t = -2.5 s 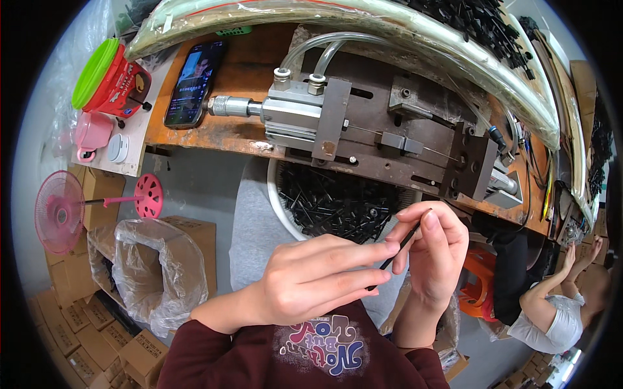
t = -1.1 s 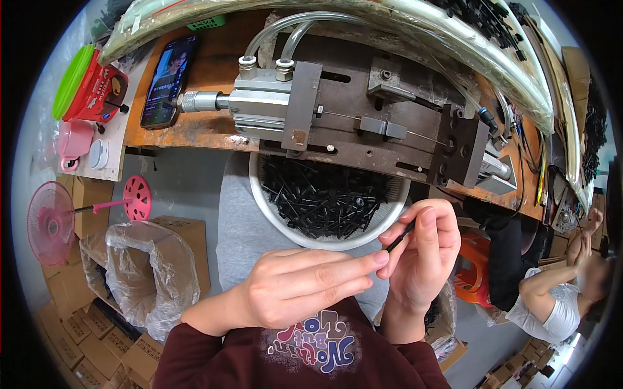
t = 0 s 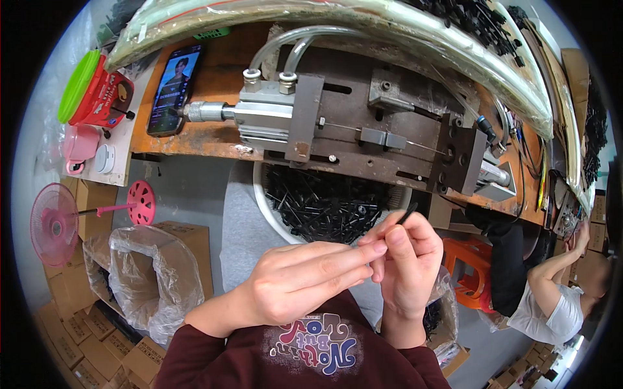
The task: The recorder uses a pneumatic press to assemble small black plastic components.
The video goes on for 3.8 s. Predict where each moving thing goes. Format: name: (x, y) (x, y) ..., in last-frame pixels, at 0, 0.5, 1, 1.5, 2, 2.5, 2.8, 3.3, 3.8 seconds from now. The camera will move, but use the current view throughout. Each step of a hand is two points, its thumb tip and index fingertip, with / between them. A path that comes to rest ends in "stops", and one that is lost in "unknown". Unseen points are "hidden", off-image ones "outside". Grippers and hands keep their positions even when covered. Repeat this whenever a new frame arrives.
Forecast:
black plastic stem with cap: (402, 220) (382, 137) (386, 130) (385, 129) (377, 212) hidden hidden hidden hidden
left hand: (353, 282)/(366, 268) (363, 205)/(368, 187) (372, 192)/(377, 179) (371, 191)/(377, 177) (356, 263)/(363, 248) (357, 284)/(370, 264) (360, 281)/(367, 265) (305, 265)/(315, 256) (302, 259)/(314, 251)
right hand: (392, 232)/(384, 231) (425, 326)/(431, 318) unknown

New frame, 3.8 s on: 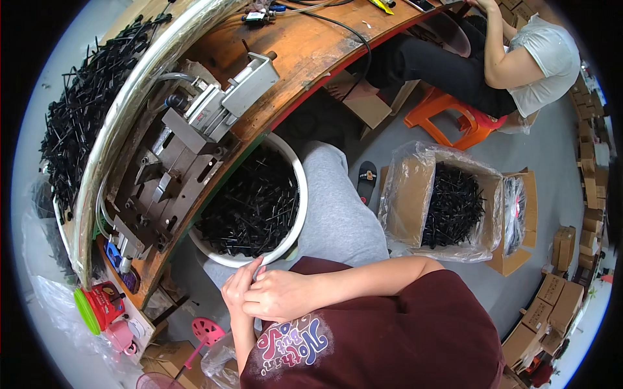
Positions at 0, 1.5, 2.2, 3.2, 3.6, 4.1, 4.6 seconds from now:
cardboard box lined with clear plastic: (222, 362) (222, 362) (250, 383) (254, 375) (253, 372) (252, 369) (253, 355)
left hand: (262, 272)/(260, 260) (266, 267)/(261, 259) (258, 348)/(244, 363) (249, 339)/(257, 338) (253, 344)/(255, 342) (258, 334)/(257, 331) (270, 323)/(266, 321)
right hand: (258, 312)/(261, 307) outside outside (222, 370)/(206, 384) (243, 387)/outside (229, 347)/(200, 360) (249, 322)/(234, 331)

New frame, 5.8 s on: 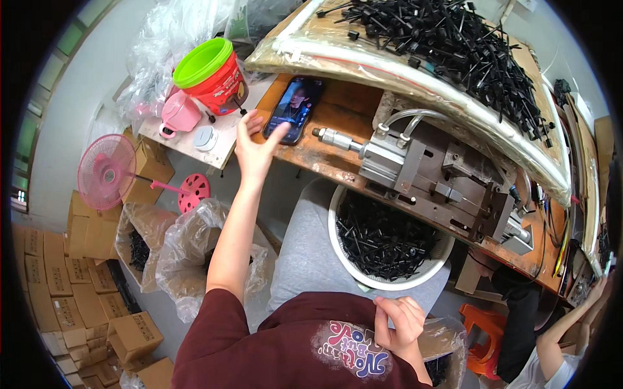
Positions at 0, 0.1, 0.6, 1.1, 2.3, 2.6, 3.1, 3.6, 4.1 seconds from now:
black plastic stem with cap: hidden hidden hidden hidden (493, 136) (464, 190) (447, 189) (447, 187) hidden
black plastic stem with cap: hidden hidden hidden hidden hidden (510, 96) (520, 82) (537, 146) (475, 208)
left hand: (283, 128)/(254, 112) (272, 123)/(254, 109) (270, 93)/(274, 88) (385, 87)/(388, 76) (484, 158)/(500, 132) (446, 231)/(455, 211) (427, 233)/(435, 221) (427, 231)/(434, 220) (470, 188)/(471, 168)
right hand: (380, 305)/(380, 297) (380, 304)/(380, 296) (375, 302)/(375, 293) (493, 201)/(501, 191) (509, 103)/(501, 119) (503, 100)/(508, 92) (512, 91)/(512, 86) (544, 145)/(537, 132) (459, 235)/(471, 223)

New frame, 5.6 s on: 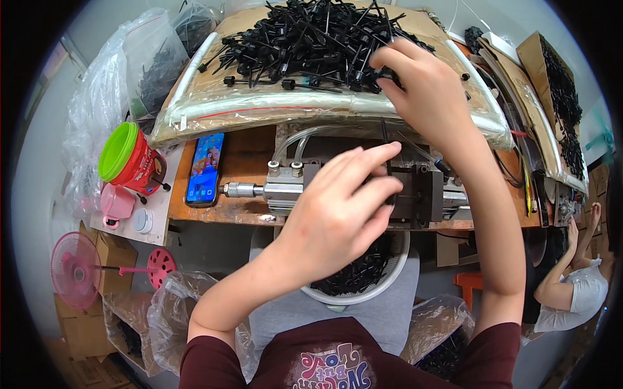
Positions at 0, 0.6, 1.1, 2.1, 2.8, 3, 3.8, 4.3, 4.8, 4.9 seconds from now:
black plastic stem with cap: (387, 160) (366, 188) (365, 187) (366, 192) hidden hidden hidden hidden hidden hidden
black plastic stem with cap: hidden hidden (424, 40) (443, 141) (404, 203) (367, 220) (365, 189) hidden hidden hidden
left hand: (381, 207)/(390, 187) (360, 240)/(365, 225) (359, 239)/(364, 224) (360, 241)/(366, 226) (377, 201)/(377, 177) (368, 93)/(363, 81) (366, 100)/(357, 85) (365, 243)/(368, 227) stops
right hand: (380, 74)/(378, 64) (378, 82)/(372, 69) (422, 29)/(421, 30) (467, 137)/(441, 121) (400, 236)/(408, 217) (379, 248)/(382, 235) (374, 219)/(378, 195) (392, 71)/(380, 60) (409, 40)/(414, 41) (417, 35)/(420, 37)

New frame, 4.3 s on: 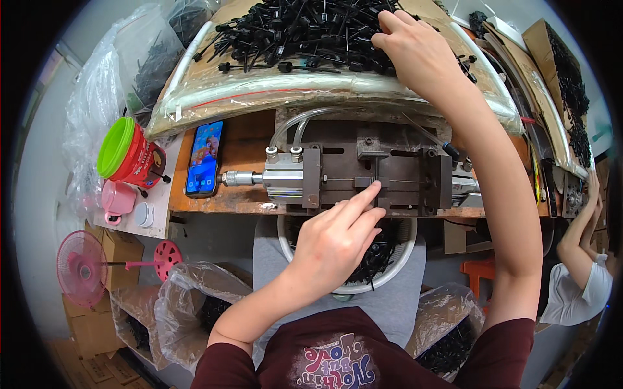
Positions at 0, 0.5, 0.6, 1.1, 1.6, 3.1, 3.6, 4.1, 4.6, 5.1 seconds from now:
black plastic stem with cap: hidden hidden hidden hidden hidden (418, 183) (422, 216) (383, 246) (375, 175) (373, 173)
black plastic stem with cap: hidden (435, 8) (440, 7) (452, 10) outside (465, 170) (469, 204) (468, 190) (458, 202) (447, 215)
left hand: (372, 232)/(375, 215) (369, 227)/(371, 213) (369, 228)/(371, 214) (369, 226)/(371, 214) (392, 273)/(395, 232) (369, 230)/(374, 215) (370, 232)/(377, 209) (383, 272)/(389, 246) (373, 230)/(375, 213) (372, 231)/(374, 211)
right hand: (398, 50)/(384, 40) (414, 18)/(420, 19) (423, 14)/(426, 16) (444, 12)/(438, 10) outside (487, 174)/(480, 161) (481, 200)/(474, 193) (481, 198)/(469, 180) (477, 203)/(474, 194) (454, 213)/(454, 206)

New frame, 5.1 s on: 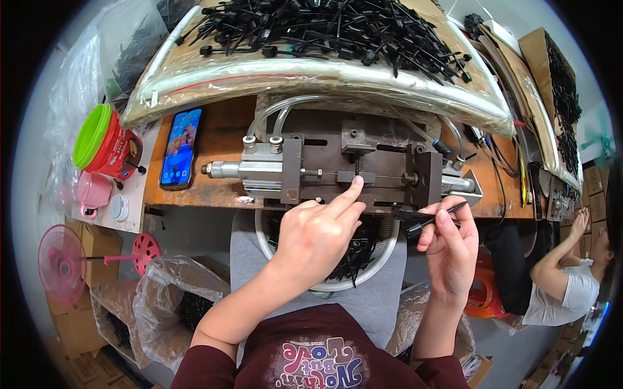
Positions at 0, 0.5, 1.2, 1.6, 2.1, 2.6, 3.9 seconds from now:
black plastic stem with cap: (414, 214) (384, 249) (357, 169) (359, 169) (354, 206) hidden hidden
black plastic stem with cap: (434, 219) (408, 233) (423, 233) (411, 251) (401, 235) (356, 168) hidden
black plastic stem with cap: (435, 214) (421, 230) (431, 228) (422, 245) (412, 236) (432, 219) (358, 167)
left hand: (355, 228)/(357, 207) (357, 274)/(372, 247) (351, 226)/(355, 210) (355, 226)/(356, 210) (371, 281)/(383, 264) (353, 225)/(356, 210) (352, 296)/(355, 274)
right hand: (443, 212)/(443, 205) (413, 226)/(411, 213) (433, 226)/(442, 201) (410, 240)/(436, 198) (394, 237)/(412, 198) (448, 240)/(440, 201) (362, 227)/(359, 212)

